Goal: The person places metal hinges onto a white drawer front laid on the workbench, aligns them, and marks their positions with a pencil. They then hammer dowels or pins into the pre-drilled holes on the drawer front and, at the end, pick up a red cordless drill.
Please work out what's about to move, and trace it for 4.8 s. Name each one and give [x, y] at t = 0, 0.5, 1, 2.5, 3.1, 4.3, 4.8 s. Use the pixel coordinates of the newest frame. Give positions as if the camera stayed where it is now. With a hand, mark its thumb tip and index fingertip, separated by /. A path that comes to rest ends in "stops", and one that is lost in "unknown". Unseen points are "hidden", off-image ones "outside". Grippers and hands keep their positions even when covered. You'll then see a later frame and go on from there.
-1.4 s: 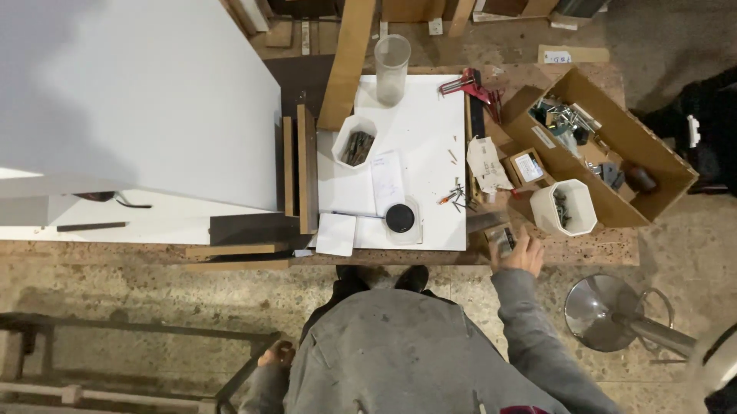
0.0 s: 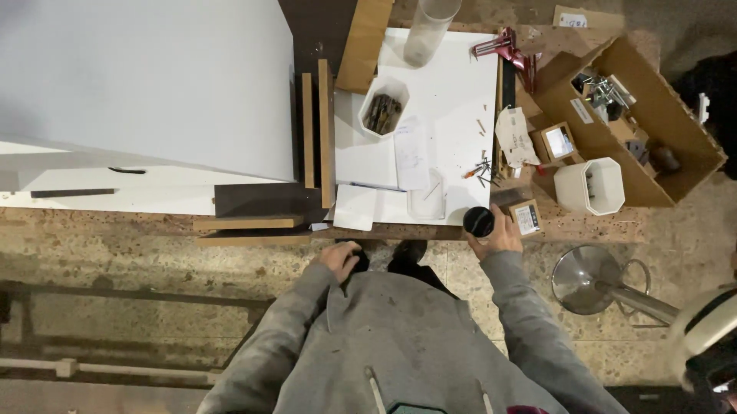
round black-lidded container: [478, 222] [520, 231] [520, 231] [475, 368] outside outside outside
tall clear plastic tube: [430, 28] [430, 28] [430, 28] [430, 28] [555, 203] outside outside
translucent plastic lid: [427, 197] [480, 196] [484, 387] stops
left hand: [355, 259]/[356, 247] [369, 271]/[369, 259] [385, 245]/[394, 229] [429, 287]/[457, 288] [419, 364]/[437, 345] outside outside
right hand: [468, 233]/[495, 204] [467, 196]/[487, 183] [498, 205]/[504, 205] [448, 350]/[472, 316] [524, 234]/[592, 208] outside outside

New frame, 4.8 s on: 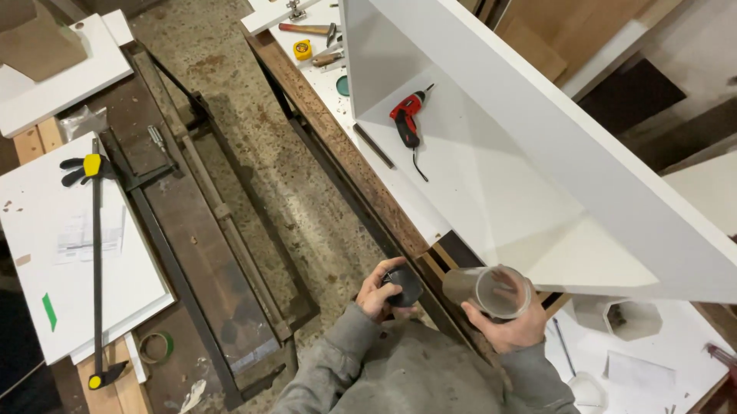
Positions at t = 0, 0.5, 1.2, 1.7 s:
round black-lidded container: [401, 286] [343, 221] [295, 137] [300, 125]
tall clear plastic tube: [488, 291] [472, 181] [387, 110] [387, 110]
red cordless drill: [407, 117] [407, 117] [414, 112] [364, 219]
left hand: [397, 291]/[402, 261] [336, 215]/[346, 195] [282, 121]/[295, 110] [297, 116]/[302, 104]
right hand: [467, 306]/[501, 268] [467, 199]/[503, 185] [381, 115]/[416, 85] [335, 217]/[355, 210]

